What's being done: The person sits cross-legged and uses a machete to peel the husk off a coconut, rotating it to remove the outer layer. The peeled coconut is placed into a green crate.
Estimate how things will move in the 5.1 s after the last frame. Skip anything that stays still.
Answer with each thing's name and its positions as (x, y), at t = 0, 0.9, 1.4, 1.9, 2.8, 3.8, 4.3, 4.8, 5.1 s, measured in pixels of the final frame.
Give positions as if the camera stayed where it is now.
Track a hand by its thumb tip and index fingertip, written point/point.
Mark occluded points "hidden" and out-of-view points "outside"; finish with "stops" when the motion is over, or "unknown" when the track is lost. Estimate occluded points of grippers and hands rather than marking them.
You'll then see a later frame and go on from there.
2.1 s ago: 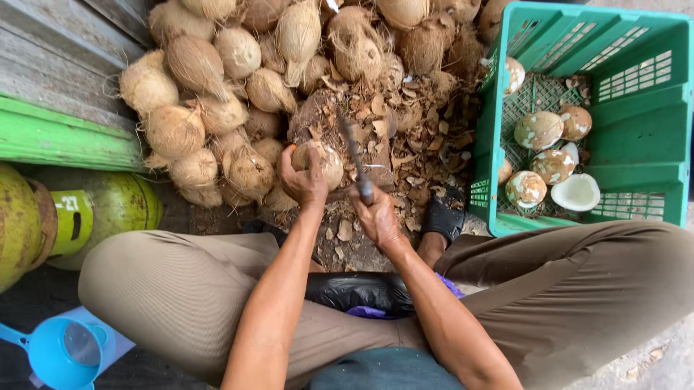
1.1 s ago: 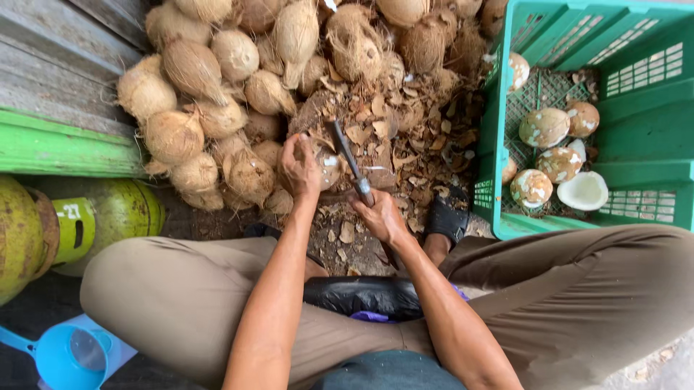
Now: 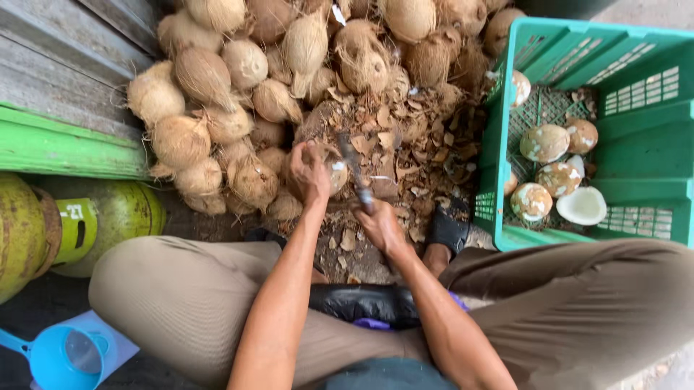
partly peeled coconut: (323, 171) (320, 167) (322, 166) (324, 160) (319, 169) (312, 170) (332, 172) (324, 159) (328, 151)
machete with wooden handle: (361, 188) (363, 182) (358, 177) (367, 171) (359, 191) (355, 188) (368, 186) (370, 170) (389, 149)
left hand: (312, 136)/(309, 138) (304, 137)/(302, 139) (315, 141)/(302, 140) (311, 143)/(302, 140) (316, 143)/(293, 150) (306, 139)/(291, 152) (320, 146)/(297, 154) (307, 132)/(305, 139) (311, 133)/(306, 143)
right hand: (354, 198)/(350, 200) (353, 194)/(365, 209) (354, 198)/(360, 210) (361, 197)/(360, 207) (354, 212)/(353, 216) (354, 208)/(355, 215) (358, 204)/(366, 213) (362, 189)/(368, 204) (366, 180)/(372, 200)

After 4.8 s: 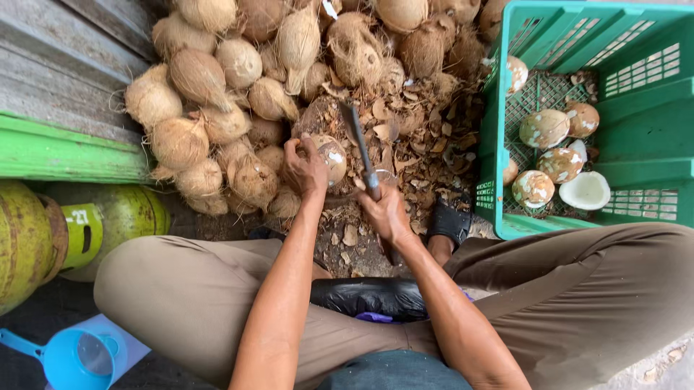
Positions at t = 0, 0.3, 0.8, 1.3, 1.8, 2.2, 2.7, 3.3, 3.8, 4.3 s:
machete with wooden handle: (368, 170) (386, 148) (366, 171) (361, 185) (360, 174) (360, 169) (368, 173) (362, 182) (358, 179) (353, 171)
left hand: (305, 135)/(304, 141) (309, 135)/(305, 145) (310, 134)/(307, 145) (308, 135)/(302, 142) (294, 148)/(295, 155) (296, 158)/(295, 158) (301, 154)/(293, 158) (289, 146)/(304, 164) (304, 142)/(313, 155) (305, 142)/(313, 157)
right hand: (361, 189)/(367, 203) (364, 180)/(371, 199) (355, 184)/(366, 197) (352, 194)/(359, 207) (349, 196)/(361, 210) (349, 197)/(354, 210) (355, 192)/(364, 204) (354, 201)/(359, 213) (353, 197)/(352, 204) (347, 193)/(359, 209)

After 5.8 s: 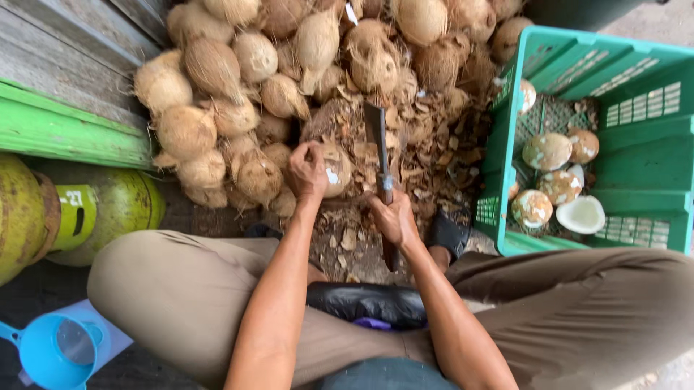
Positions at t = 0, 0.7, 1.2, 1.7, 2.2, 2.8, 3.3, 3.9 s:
machete with wooden handle: (385, 175) (357, 181) (386, 149) (383, 159) (381, 157) (360, 182) stops
left hand: (314, 136)/(320, 143) (305, 136)/(311, 145) (306, 138)/(310, 141) (311, 141)/(305, 142) (308, 142)/(304, 143) (331, 149)/(291, 139) (316, 144)/(298, 144) (322, 144)/(301, 141)
right hand: (367, 186)/(373, 201) (357, 199)/(357, 208) (361, 179)/(369, 198) (368, 181)/(371, 192) (362, 182)/(367, 194) (356, 203)/(361, 210) (351, 193)/(355, 205) (357, 200)/(359, 210)

